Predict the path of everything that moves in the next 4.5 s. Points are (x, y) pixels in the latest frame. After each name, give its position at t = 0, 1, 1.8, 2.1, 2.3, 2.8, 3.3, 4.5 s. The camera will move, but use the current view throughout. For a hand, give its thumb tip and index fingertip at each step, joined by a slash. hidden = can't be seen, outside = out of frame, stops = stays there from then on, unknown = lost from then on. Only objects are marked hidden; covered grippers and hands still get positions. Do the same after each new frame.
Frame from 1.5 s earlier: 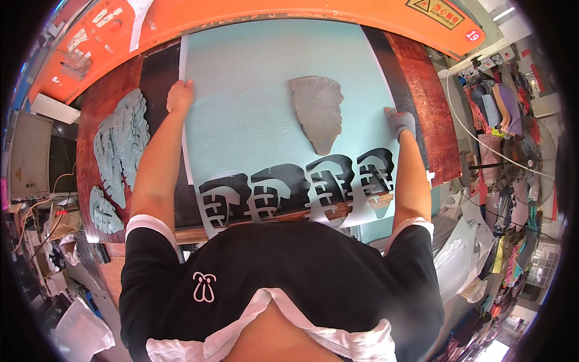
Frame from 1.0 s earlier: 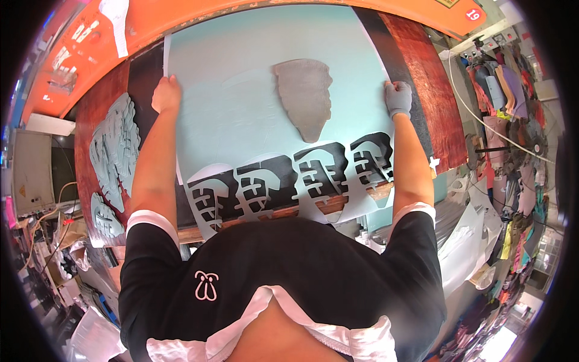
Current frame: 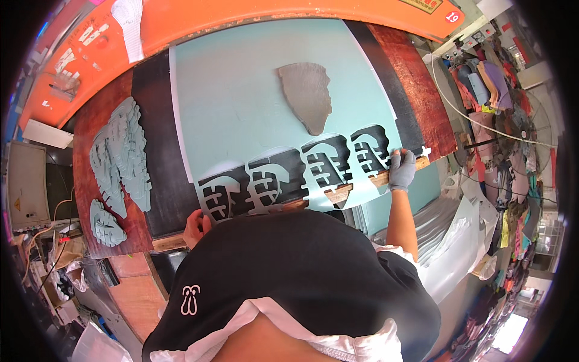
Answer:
grey metal cutting die: (305, 95) (305, 95) (305, 95) (305, 95) (305, 95) (312, 155) (356, 163) (402, 242)
red wooden sliding table with black cutting mat: (264, 129) (284, 167) (289, 178) (296, 203) (300, 224) (315, 259) (318, 260) (311, 246)
left hand: (205, 217)/(199, 211) (193, 205)/(194, 212) (196, 215)/(194, 221) (224, 264)/(223, 268) (242, 290)/(241, 294) (257, 317)/(258, 319) stops
right hand: (396, 151)/(401, 152) (408, 128)/(403, 127) (390, 140)/(391, 144) (407, 183)/(407, 185) (411, 207)/(413, 208) (325, 243)/(341, 216) (377, 231)/(381, 198) (408, 228)/(417, 214)

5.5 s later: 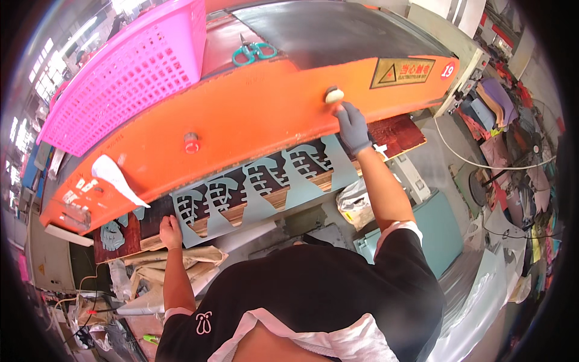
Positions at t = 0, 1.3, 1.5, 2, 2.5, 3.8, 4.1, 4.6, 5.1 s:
grey metal cutting die: (308, 193) (308, 193) (308, 193) (335, 256) (411, 250) (413, 241) stops
red wooden sliding table with black cutting mat: (253, 188) (255, 193) (262, 213) (267, 238) stops
bunch of teal cut shoe pieces: hidden hidden hidden hidden hidden (232, 299) (228, 272) (216, 202) (189, 257)
left hand: (171, 216)/(172, 223) (182, 249)/(181, 257) (195, 287)/(195, 294) (221, 342)/(222, 348) (218, 342)/(218, 346) (208, 298)/(220, 291) (211, 302)/(224, 295) (217, 305)/(229, 303) (201, 287)/(189, 273)
right hand: (338, 110)/(336, 112) (370, 185)/(373, 188) (372, 211)/(381, 202) (325, 232)/(345, 201) (399, 230)/(414, 208) (264, 310)/(254, 292) (233, 272)/(235, 270) (208, 178)/(217, 178) (183, 234)/(189, 242)

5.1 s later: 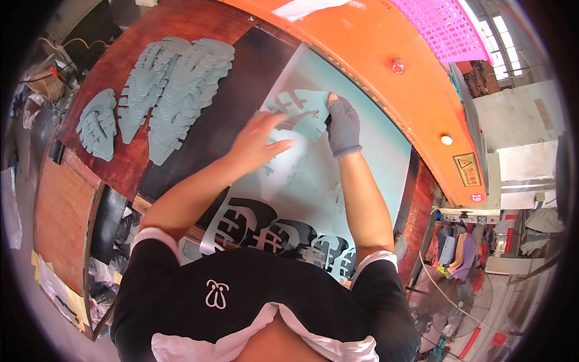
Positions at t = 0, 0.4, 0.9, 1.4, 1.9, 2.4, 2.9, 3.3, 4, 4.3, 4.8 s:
bunch of teal cut shoe pieces: (303, 110) (318, 112) (372, 97) (316, 187) (317, 186) (315, 197) (328, 152) (378, 119) (348, 197) (345, 208) (343, 211)
left hand: (287, 143)/(280, 121) (292, 157)/(287, 154) (272, 177)/(266, 175) (284, 230)/(285, 223) (290, 214)/(293, 220) (306, 213)/(312, 208) (302, 213)/(310, 201) (293, 216)/(300, 207) (310, 243)/(311, 229) (317, 220)/(320, 225) (326, 228)/(329, 233)
right hand: (334, 95)/(323, 103) (348, 104)/(339, 108) (401, 100)/(391, 101) (321, 197)/(318, 196) (323, 194)/(318, 195) (318, 209)/(318, 198) (353, 147)/(346, 149) (402, 116)/(399, 120) (351, 210)/(352, 207) (348, 218)/(349, 213) (344, 229)/(349, 213)

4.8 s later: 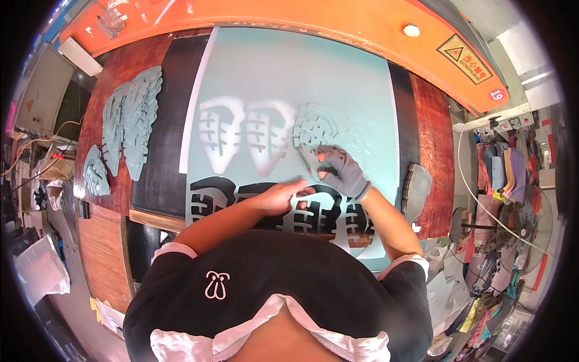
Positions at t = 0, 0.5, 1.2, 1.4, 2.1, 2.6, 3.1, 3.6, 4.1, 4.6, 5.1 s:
bunch of teal cut shoe pieces: (313, 157) (329, 123) (396, 42) (402, 63) (367, 148) (358, 166) (376, 125) (419, 81) (405, 128) (275, 154) (106, 89)
left hand: (304, 182)/(315, 187) (292, 198)/(285, 203) (301, 168)/(304, 144) (299, 166)/(303, 145) (329, 196)/(328, 200) (350, 182)/(358, 178) (344, 213)/(344, 206) (341, 181)/(348, 159) (342, 157)/(342, 136) (275, 158)/(282, 145) (170, 192)/(163, 185)
right hand: (322, 177)/(321, 157) (350, 117)/(343, 119) (415, 38)/(407, 45) (414, 77)/(410, 75) (375, 154)/(371, 153) (362, 178)/(364, 168) (399, 119)/(392, 122) (442, 75)/(442, 81) (440, 105)/(429, 110) (289, 143)/(285, 124) (96, 73)/(100, 62)

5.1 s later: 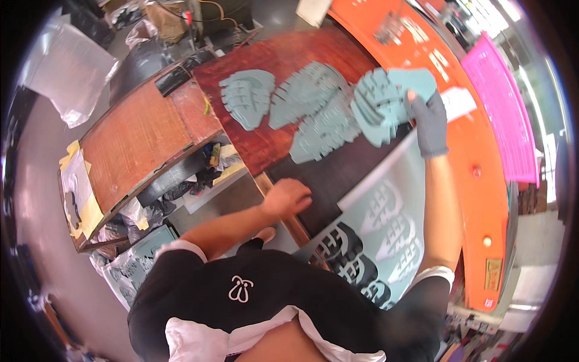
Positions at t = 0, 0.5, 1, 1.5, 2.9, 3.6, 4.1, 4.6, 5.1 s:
grey metal cutting die: (412, 322) (412, 322) (412, 322) (412, 322) (412, 322) (407, 319) (411, 318) (404, 231) (386, 195)
bunch of teal cut shoe pieces: (387, 101) (250, 98) (248, 92) stops
left hand: (311, 201)/(310, 190) (306, 199)/(303, 196) (300, 193)/(300, 189) (326, 213)/(320, 218) (334, 201)/(325, 206) (352, 244)/(371, 231) (344, 224)/(354, 209) (332, 210)/(341, 202) (334, 214)/(344, 203)
right hand: (409, 94)/(409, 83) (267, 122)/(260, 110) (393, 282)/(401, 280) (388, 320)/(383, 321) (397, 310)/(390, 311) (404, 311)/(412, 317) (406, 311)/(412, 313) (402, 225)/(410, 223) (381, 196)/(395, 198)

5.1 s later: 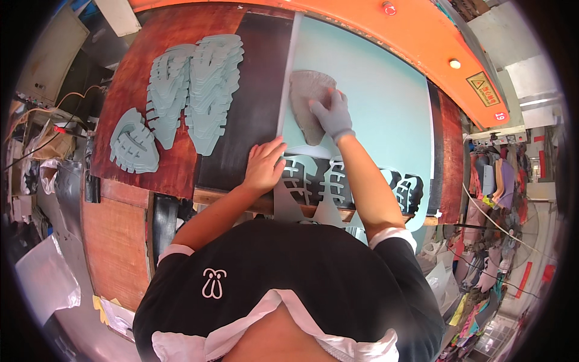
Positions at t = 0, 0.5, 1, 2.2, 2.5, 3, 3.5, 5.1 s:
grey metal cutting die: (311, 103) (313, 103) (316, 102) (313, 97) hidden hidden hidden (314, 189)
red wooden sliding table with black cutting mat: (308, 122) (308, 122) (308, 122) (308, 125) (309, 143) (307, 156) (307, 147) (294, 258)
left hand: (282, 160)/(283, 142) (290, 78)/(289, 67) (288, 75)/(288, 67) (257, 179)/(246, 186) (246, 166)/(236, 174) (236, 158)/(232, 168) (238, 153)/(229, 160) (266, 271)/(266, 262)
right hand: (311, 105)/(329, 91) (310, 148)/(325, 117) (312, 148)/(324, 119) (398, 195)/(403, 191) (421, 178)/(423, 174) (427, 175)/(426, 173) (423, 174)/(420, 175) (299, 257)/(320, 229)

